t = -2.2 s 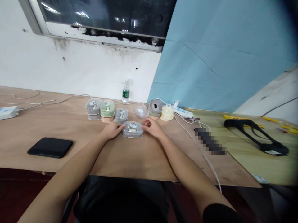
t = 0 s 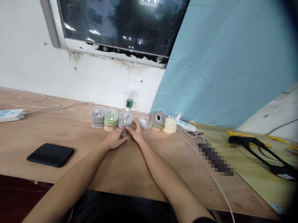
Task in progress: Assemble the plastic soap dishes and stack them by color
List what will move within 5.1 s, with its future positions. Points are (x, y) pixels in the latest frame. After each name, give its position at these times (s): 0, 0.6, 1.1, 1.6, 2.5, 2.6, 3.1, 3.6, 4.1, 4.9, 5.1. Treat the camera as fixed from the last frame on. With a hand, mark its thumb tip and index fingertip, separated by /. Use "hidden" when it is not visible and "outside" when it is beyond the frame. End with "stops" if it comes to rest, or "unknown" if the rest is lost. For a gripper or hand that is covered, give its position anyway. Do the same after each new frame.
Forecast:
cream soap dish base: (170, 124) (170, 124) (172, 125) (161, 130) (136, 143) (135, 144) (135, 145) (136, 145) (136, 147) stops
gray slotted soap dish tray: (158, 118) (158, 118) (158, 118) (158, 118) (158, 118) (158, 118) (159, 117) (162, 118) (151, 130) (137, 135) (135, 138)
left hand: (127, 138)/(127, 129) (123, 139)/(128, 134) (128, 140)/(128, 136) (130, 141)/(129, 134) (127, 141)/(130, 135) (125, 140)/(130, 136) (128, 140)/(130, 136) (130, 141)/(131, 136) (128, 137)/(129, 130) (128, 134)/(126, 127) (127, 134)/(126, 127)
right hand: (128, 127)/(135, 118) (176, 131)/(178, 128) (172, 132)/(175, 129) unknown

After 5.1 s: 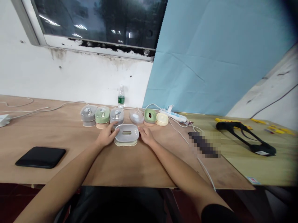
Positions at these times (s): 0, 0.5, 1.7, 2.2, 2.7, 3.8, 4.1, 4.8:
gray slotted soap dish tray: (127, 133) (127, 138) (127, 138) (127, 137) (127, 137) (128, 139) (128, 134) (85, 109)
clear soap dish lid: (136, 116) (136, 116) (136, 118) (136, 118) (128, 125) (128, 134) (128, 131) (84, 105)
left hand: (119, 129)/(118, 123) (120, 132)/(118, 137) (121, 132)/(119, 135) (118, 129)/(118, 126) (118, 128)/(117, 121) (123, 149)/(125, 128) (122, 143)/(125, 124) (92, 113)/(73, 107)
right hand: (139, 127)/(141, 136) (134, 131)/(141, 137) (139, 124)/(140, 122) (143, 126)/(144, 123) (139, 124)/(136, 121) (136, 125)/(133, 128) (142, 121)/(136, 126) (136, 125)/(135, 128)

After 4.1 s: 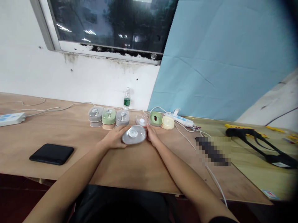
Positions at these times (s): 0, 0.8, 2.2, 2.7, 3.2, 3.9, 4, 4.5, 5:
gray slotted soap dish tray: (134, 136) (93, 109) stops
clear soap dish lid: (134, 133) (93, 106) stops
cream soap dish base: (168, 122) (168, 122) (168, 122) (168, 122) (168, 122) (168, 121) (168, 121) (176, 111) (126, 127)
left hand: (127, 144)/(131, 126) (100, 114)/(82, 107) (100, 116)/(85, 109) (99, 116)/(85, 109) (110, 120)/(102, 110) (128, 139)/(129, 137) (128, 138)/(128, 137) (127, 137)/(128, 135) (124, 133)/(115, 117)
right hand: (148, 123)/(141, 128) (142, 127)/(140, 130) (142, 127)/(140, 130) (145, 127)/(143, 128) (150, 125)/(151, 121) (166, 125)/(170, 123) (166, 126)/(168, 124) (175, 122)/(175, 120) (132, 143)/(136, 135)

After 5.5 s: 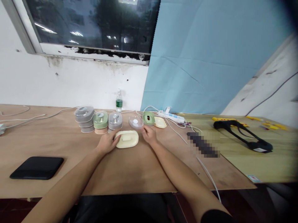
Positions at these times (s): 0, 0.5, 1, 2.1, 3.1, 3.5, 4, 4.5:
cream soap dish base: (127, 139) (127, 144) (126, 148) (124, 151) (124, 151) (124, 151) hidden hidden
green slotted soap dish tray: (149, 118) (149, 117) (149, 117) (149, 120) (127, 138) (126, 145) stops
left hand: (119, 136)/(120, 130) (121, 139)/(122, 136) (120, 140)/(120, 133) (119, 138)/(119, 127) (117, 137)/(119, 130) (119, 139)/(120, 139) (123, 144)/(123, 138) (123, 142)/(122, 137)
right hand: (141, 129)/(142, 132) (148, 125)/(149, 122) (148, 124)/(150, 123) (139, 131)/(142, 129) (135, 132)/(141, 139) (133, 137)/(140, 143) (132, 145)/(140, 142) (138, 129)/(140, 123)

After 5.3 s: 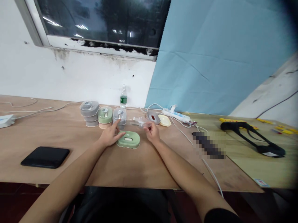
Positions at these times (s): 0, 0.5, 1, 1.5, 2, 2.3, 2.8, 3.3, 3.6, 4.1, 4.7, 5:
green slotted soap dish tray: (129, 139) (129, 139) (129, 139) (128, 139) (129, 140) (131, 139) (118, 117) (106, 114) (105, 113) (105, 113) stops
clear soap dish lid: (138, 122) (128, 134) (128, 135) (128, 135) (129, 135) (131, 135) (116, 117) (106, 111) (105, 111) (105, 110) stops
left hand: (124, 132)/(120, 120) (123, 130)/(123, 125) (124, 131)/(124, 134) (124, 131)/(122, 135) (124, 135)/(124, 129) (125, 150)/(127, 128) (119, 128)/(107, 111) (112, 122)/(96, 110) (110, 121)/(95, 110) (110, 120)/(96, 111) (106, 118)/(92, 111) (110, 121)/(102, 112)
right hand: (144, 127)/(145, 124) (140, 130)/(144, 136) (137, 130)/(142, 136) (136, 130)/(141, 136) (136, 130)/(141, 136) (137, 128)/(141, 134) (142, 123)/(141, 129) (138, 128)/(140, 132) (138, 128)/(140, 132) (138, 129)/(139, 132) (138, 129)/(140, 132) (146, 123)/(145, 124)

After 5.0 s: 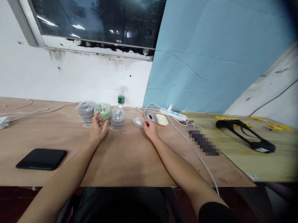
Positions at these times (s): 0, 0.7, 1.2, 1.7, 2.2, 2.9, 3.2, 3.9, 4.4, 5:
cream soap dish base: (162, 120) (160, 117) (160, 117) (164, 113) (137, 124) (125, 140) (125, 142) (126, 145) (126, 145) hidden
gray slotted soap dish tray: (150, 116) (150, 116) (150, 116) (150, 116) (150, 116) (150, 115) (150, 117) (128, 126) (127, 135) (127, 139)
left hand: (107, 121)/(99, 113) (120, 136)/(120, 133) (120, 137)/(120, 132) (120, 137)/(120, 132) (120, 134)/(119, 125) (120, 137)/(121, 131) (120, 136)/(121, 130) (120, 130)/(117, 119) (120, 130)/(120, 127) (120, 133)/(120, 131)
right hand: (143, 123)/(143, 123) (160, 120)/(164, 117) (164, 120)/(165, 116) (167, 120)/(168, 120) (147, 123)/(146, 125) (148, 121)/(148, 121) (152, 122)/(153, 120) (138, 129)/(134, 130) (135, 130)/(141, 134) (137, 128)/(138, 125)

